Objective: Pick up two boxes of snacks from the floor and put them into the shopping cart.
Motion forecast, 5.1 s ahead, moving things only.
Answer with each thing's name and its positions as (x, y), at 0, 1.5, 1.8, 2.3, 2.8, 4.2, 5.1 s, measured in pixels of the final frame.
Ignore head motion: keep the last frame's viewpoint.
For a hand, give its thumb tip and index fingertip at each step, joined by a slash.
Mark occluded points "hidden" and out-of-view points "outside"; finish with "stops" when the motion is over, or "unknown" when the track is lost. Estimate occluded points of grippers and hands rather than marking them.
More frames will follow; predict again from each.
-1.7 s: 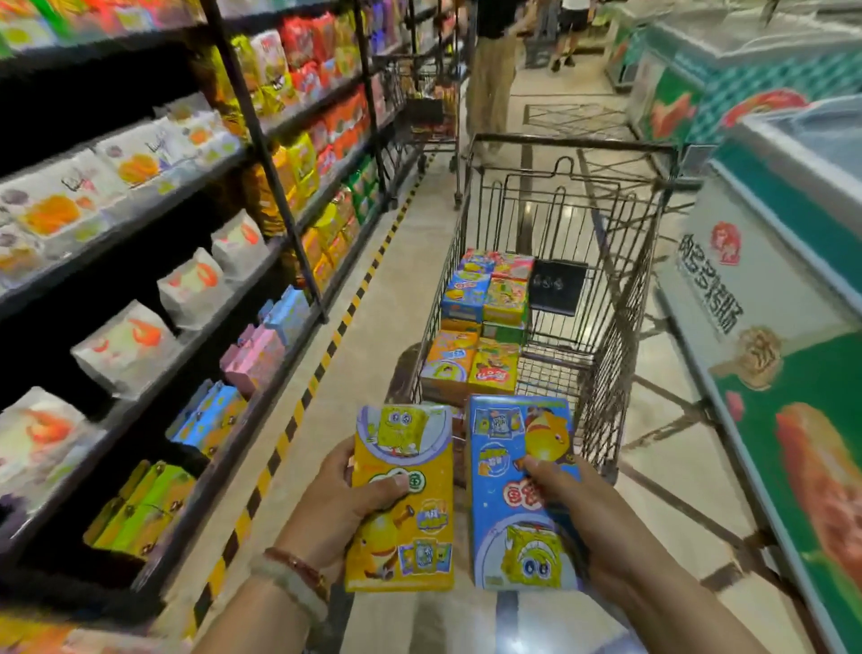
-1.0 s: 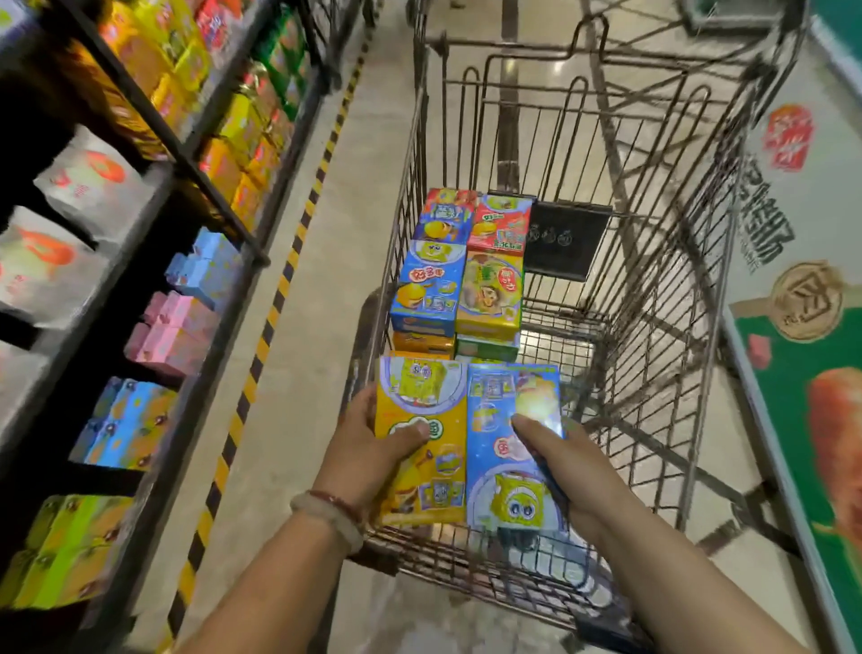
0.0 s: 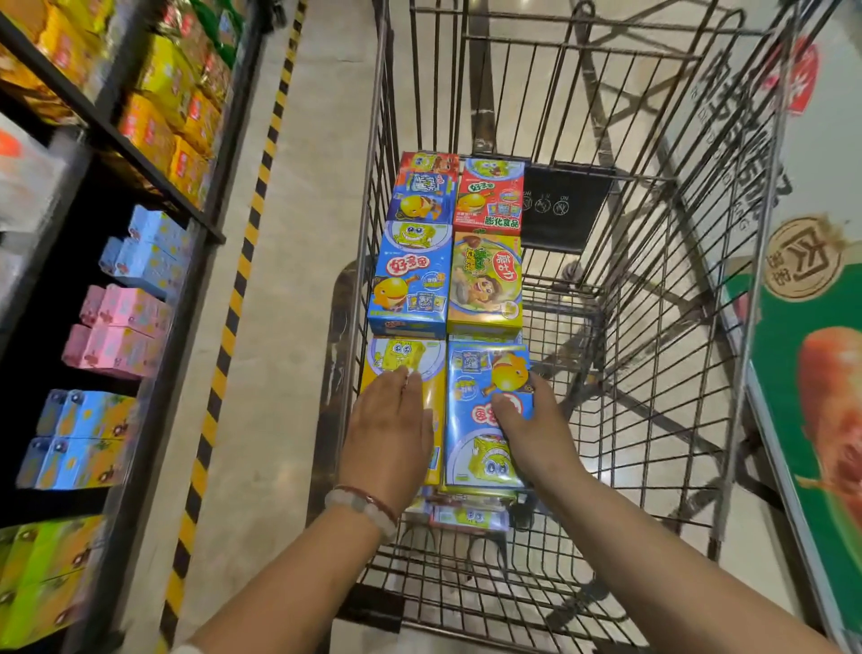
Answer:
blue SpongeBob snack box: (488, 414) (495, 434) (495, 434) (495, 434) hidden hidden hidden
left hand: (427, 411)/(415, 393) (347, 461)/(374, 372) (39, 634)/(178, 360) unknown
right hand: (495, 389)/(501, 377) (529, 360)/(549, 330) (492, 345)/(500, 283) unknown

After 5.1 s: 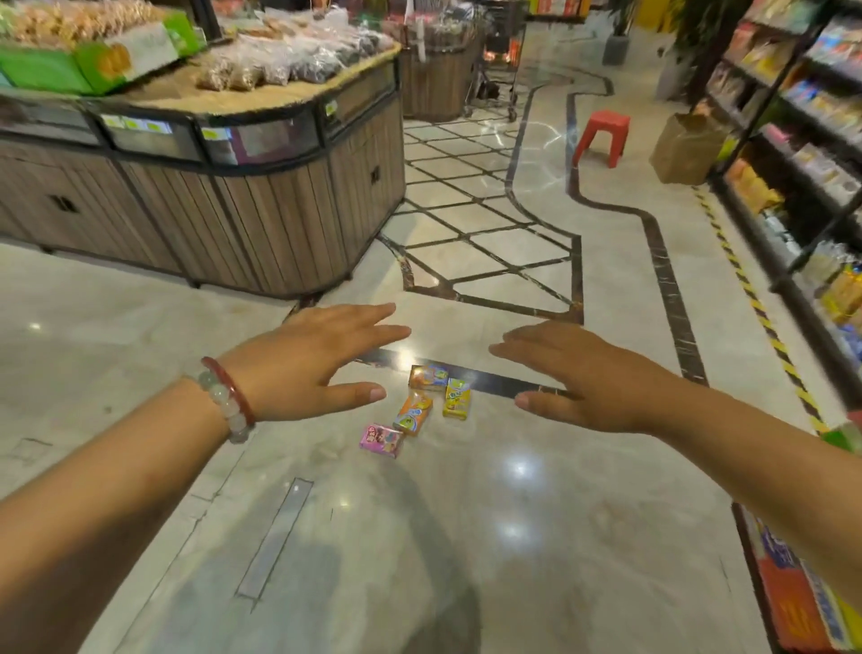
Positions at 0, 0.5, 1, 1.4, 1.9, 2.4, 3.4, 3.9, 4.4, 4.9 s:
pink snack box: (381, 440) (381, 440) (381, 440) (381, 440) (385, 442) (379, 442) (362, 350) (348, 118) outside outside
orange SpongeBob snack box: (412, 413) (412, 413) (412, 413) (412, 413) (411, 413) (414, 413) (410, 348) (431, 145) outside outside
left hand: (387, 389)/(411, 324) (358, 289)/(361, 277) (368, 367)/(373, 348) (378, 431)/(385, 411) (382, 441)/(389, 424) (381, 442)/(377, 429) (366, 340)/(365, 349) (359, 103)/(356, 118) outside outside
right hand: (515, 394)/(486, 339) (425, 307)/(419, 292) (413, 363)/(403, 349) (410, 411)/(397, 402) (405, 413)/(397, 407) (416, 415)/(407, 407) (403, 338)/(403, 340) (423, 120)/(425, 126) outside outside

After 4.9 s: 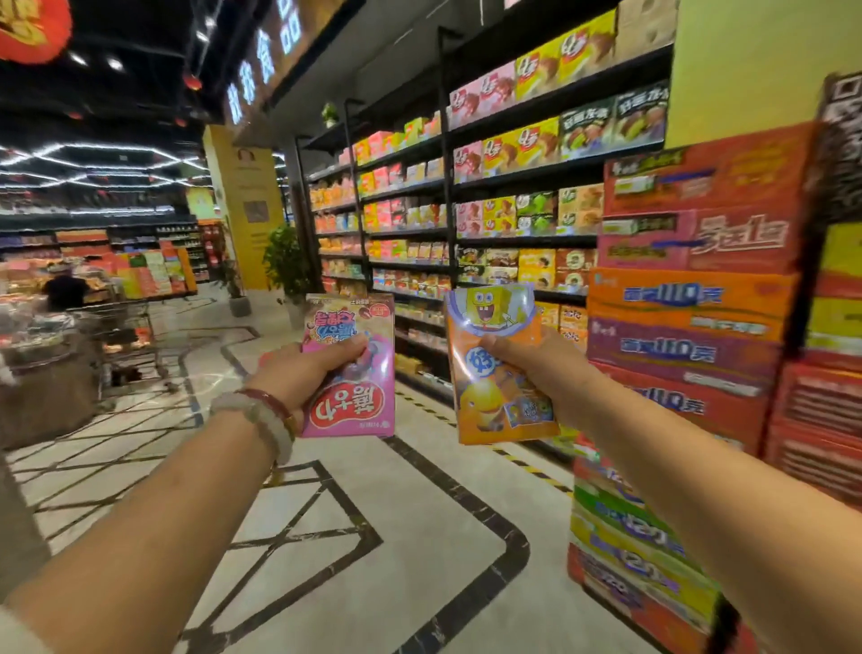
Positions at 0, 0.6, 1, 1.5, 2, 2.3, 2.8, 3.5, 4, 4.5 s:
pink snack box: (347, 365) outside hidden hidden hidden hidden hidden hidden hidden hidden
orange SpongeBob snack box: (501, 364) outside hidden hidden hidden hidden hidden hidden hidden hidden
left hand: (384, 335)/(374, 349) outside unknown
right hand: (498, 337)/(496, 327) outside unknown

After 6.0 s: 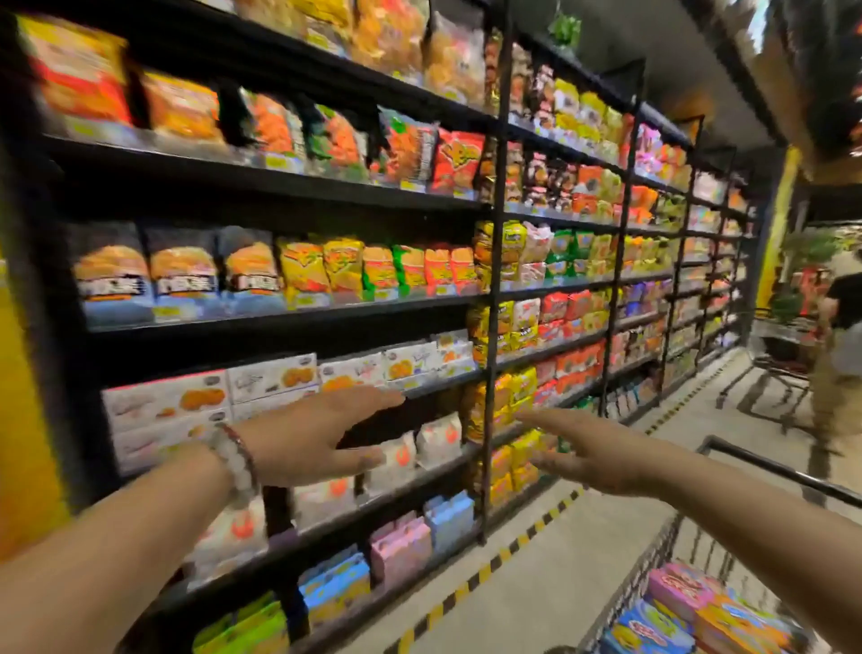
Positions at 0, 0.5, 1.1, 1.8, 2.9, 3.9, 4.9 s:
right hand: (507, 448)/(487, 400) outside unknown

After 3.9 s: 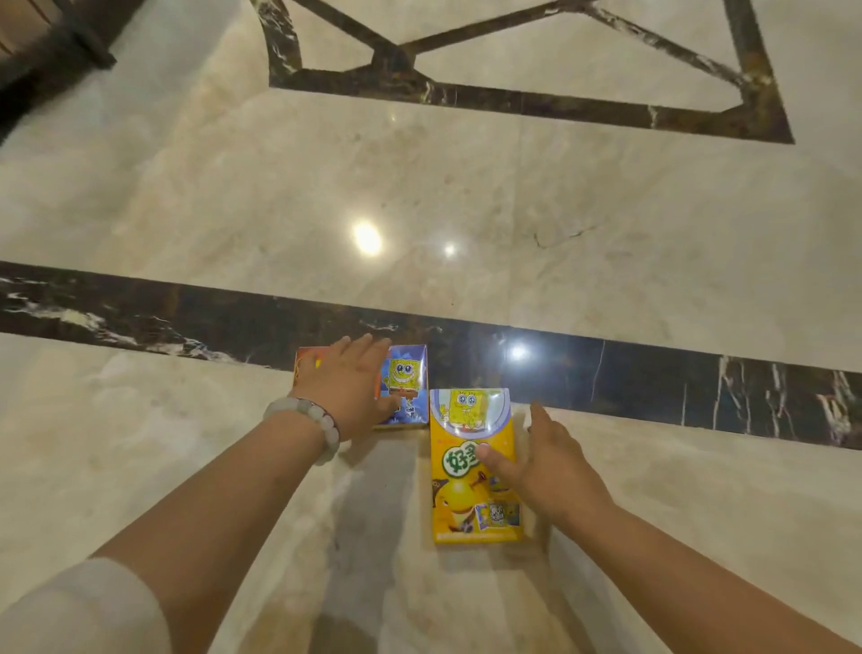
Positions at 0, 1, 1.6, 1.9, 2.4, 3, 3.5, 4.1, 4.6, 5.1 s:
blue and orange SpongeBob snack box: (364, 384) (360, 414) (365, 401) (311, 438) hidden hidden hidden hidden hidden hidden
yellow SpongeBob snack box: (474, 464) (473, 461) (467, 429) (503, 440) hidden hidden hidden hidden hidden hidden
left hand: (403, 390)/(388, 325) (398, 398)/(343, 363) (398, 354)/(372, 358) (342, 354)/(336, 368) unknown
right hand: (473, 442)/(526, 400) (460, 458)/(500, 424) (460, 420)/(496, 377) (500, 433)/(545, 379) unknown

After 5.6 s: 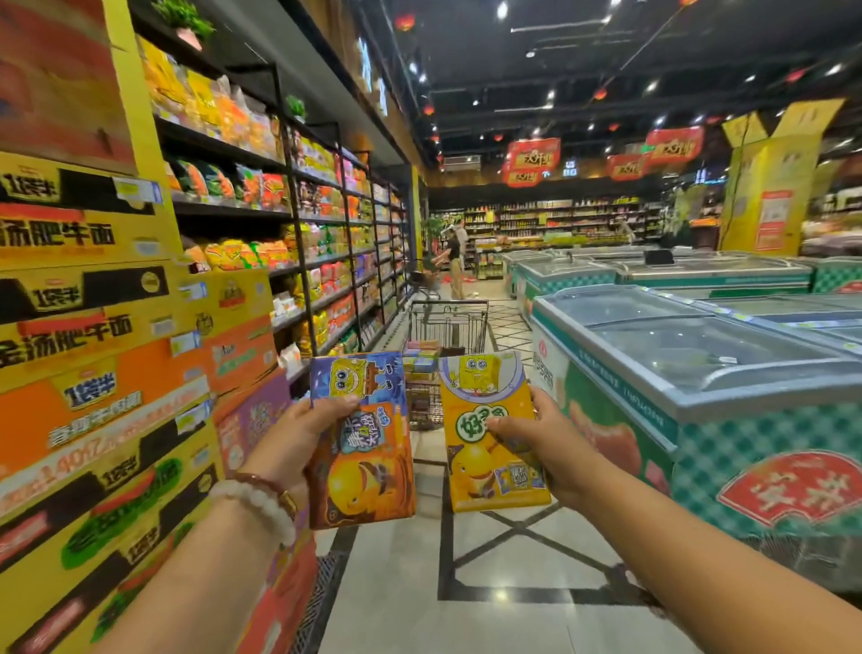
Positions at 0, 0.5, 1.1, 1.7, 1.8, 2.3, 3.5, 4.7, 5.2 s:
blue and orange SpongeBob snack box: (361, 438) (398, 372) (378, 339) (400, 332) (398, 331) (391, 332) (411, 349) stops
yellow SpongeBob snack box: (493, 430) (479, 356) (439, 325) (439, 319) (437, 316) (423, 322) (431, 347) stops
left hand: (360, 398)/(363, 402) (405, 337)/(404, 342) (379, 312)/(379, 315) (403, 309)/(403, 314) (402, 310)/(401, 314) (393, 313)/(393, 316) (410, 334)/(403, 336) (418, 346)/(414, 348) (417, 365)/(422, 363)
right hand: (482, 424)/(495, 389) (472, 349)/(481, 331) (434, 321)/(441, 311) (436, 314)/(441, 306) (434, 312)/(438, 306) (419, 317)/(423, 314) (428, 341)/(429, 340) (427, 344)/(432, 345) (433, 361)/(433, 363)

